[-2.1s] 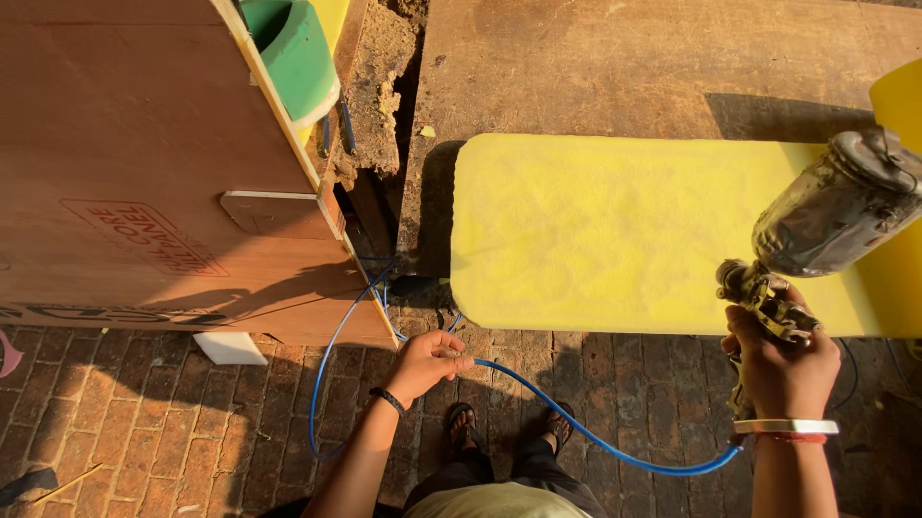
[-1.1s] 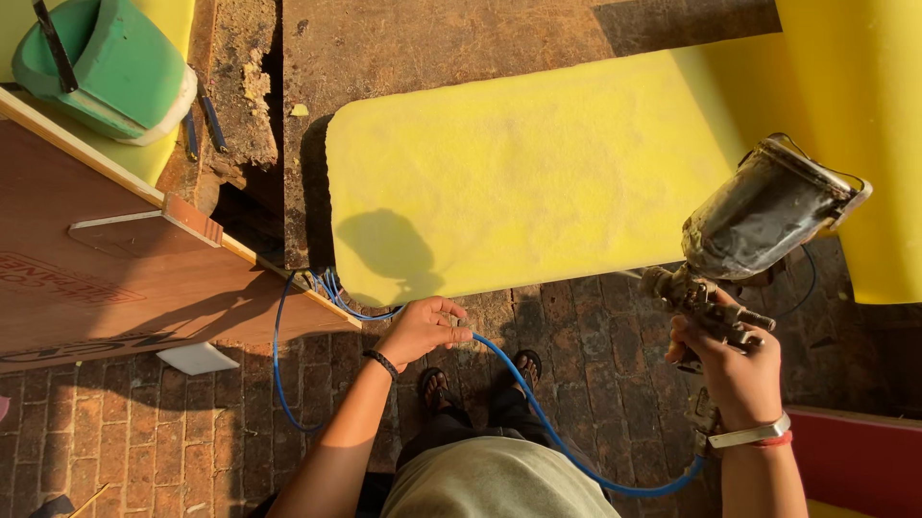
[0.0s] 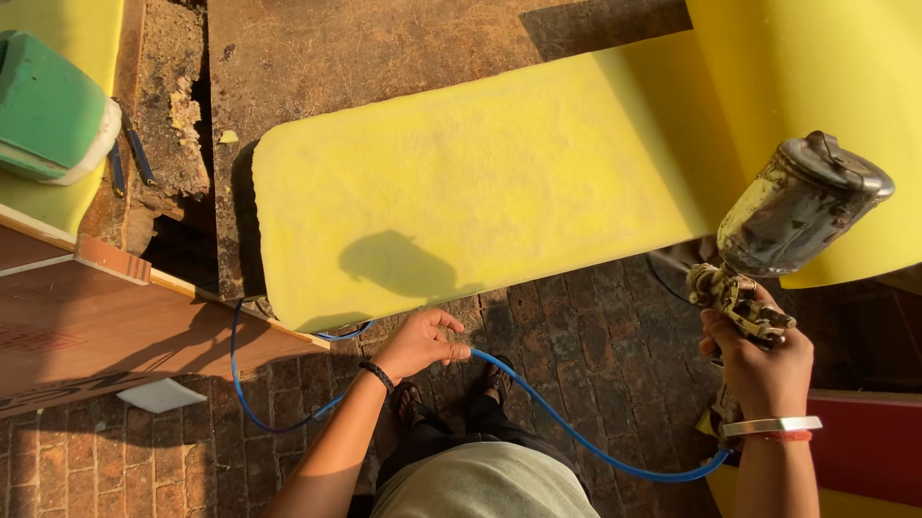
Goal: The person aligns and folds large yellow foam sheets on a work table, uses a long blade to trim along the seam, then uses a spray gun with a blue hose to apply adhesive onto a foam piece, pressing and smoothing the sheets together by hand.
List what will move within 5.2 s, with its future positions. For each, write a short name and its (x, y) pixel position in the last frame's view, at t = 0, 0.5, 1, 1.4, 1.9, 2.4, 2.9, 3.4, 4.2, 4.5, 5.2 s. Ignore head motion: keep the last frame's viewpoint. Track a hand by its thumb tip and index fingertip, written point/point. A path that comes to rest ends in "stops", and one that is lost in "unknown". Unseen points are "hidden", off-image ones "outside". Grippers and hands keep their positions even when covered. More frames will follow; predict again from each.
metal spray gun with cup: (764, 252) (911, 137) (848, 201) (609, 151) (315, 87) (182, 82) (164, 97) stops
blue air hose: (519, 381) (526, 351) (534, 390) (455, 350) (381, 354) (341, 296) (300, 329) stops
large thin yellow foam sheet: (821, 94) (821, 94) (821, 94) (821, 94) (821, 94) (821, 94) (821, 94) (821, 94) (821, 94) (821, 94) outside
left hand: (469, 351)/(462, 334) (484, 333)/(476, 327) (494, 358)/(487, 347) (385, 338)/(381, 327) (249, 337)/(251, 349) (235, 313)/(244, 308) (254, 297)/(263, 295) (397, 254)/(406, 254) unknown
right hand: (705, 312)/(718, 281) (796, 207)/(817, 178) (784, 261)/(801, 237) (593, 215)/(594, 205) (359, 150)/(368, 136) (215, 127)/(233, 109) (225, 171)/(238, 156) (550, 296)/(567, 292) (769, 376)/(773, 367) (872, 375)/(875, 370) outside

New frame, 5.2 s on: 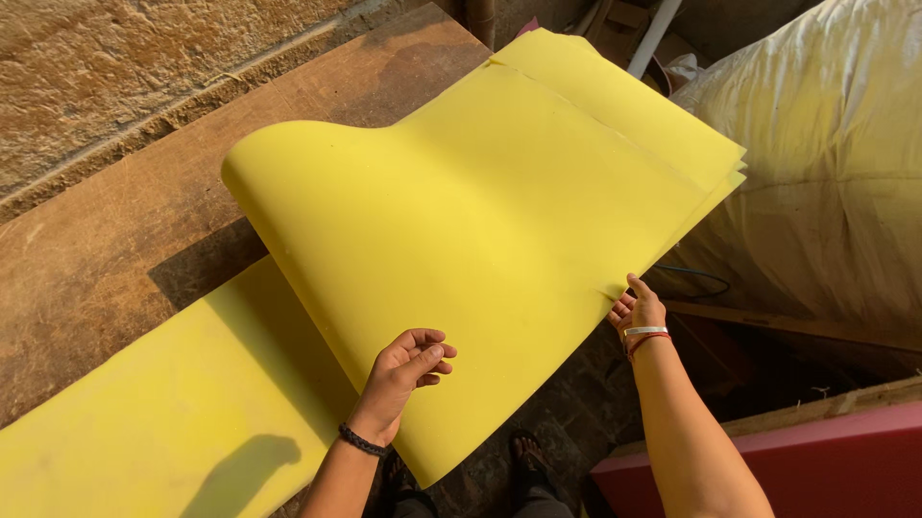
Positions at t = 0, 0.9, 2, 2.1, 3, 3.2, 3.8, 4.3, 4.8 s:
large thin yellow foam sheet: (483, 223) (371, 258) outside outside (96, 478) stops
left hand: (436, 348)/(441, 343) (441, 286)/(437, 287) outside outside outside outside outside outside outside
right hand: (629, 271)/(618, 277) (397, 327)/(384, 290) outside outside outside outside/(20, 492) (0, 475)/(30, 430) outside/(6, 415) outside

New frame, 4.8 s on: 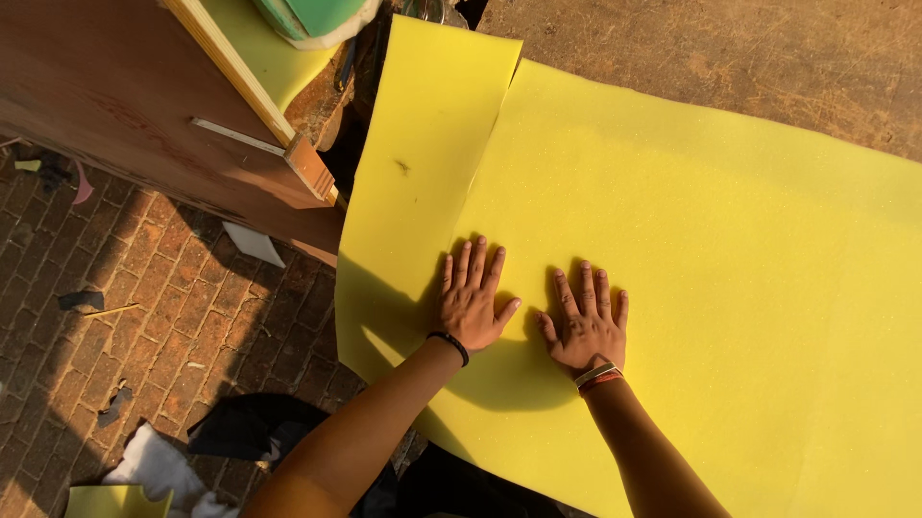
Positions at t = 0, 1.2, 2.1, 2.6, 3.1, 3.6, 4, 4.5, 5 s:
left hand: (515, 300)/(497, 246) (811, 335)/(823, 276) outside (921, 496)/outside (585, 346)/(549, 301) (513, 223)/(489, 173) (543, 159)/(527, 108) (667, 195)/(656, 147) (643, 192)/(632, 145)
right hand: (541, 315)/(560, 270) (813, 390)/(869, 367) outside outside outside (656, 310)/(689, 266) (673, 214)/(710, 174) (671, 200)/(700, 167) (902, 256)/outside

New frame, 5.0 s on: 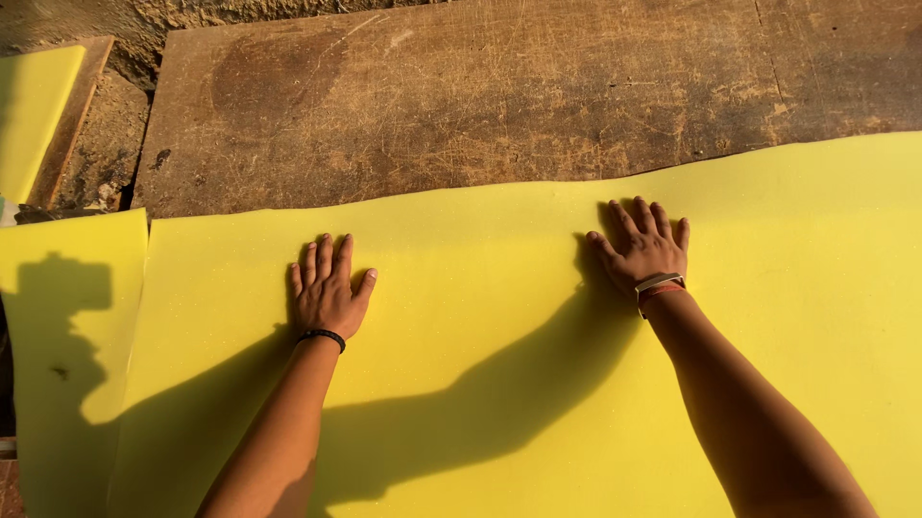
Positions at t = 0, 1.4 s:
large thin yellow foam sheet: (547, 360) (714, 347)
left hand: (370, 271)/(343, 235) outside/(770, 445)
right hand: (590, 233)/(616, 196) outside

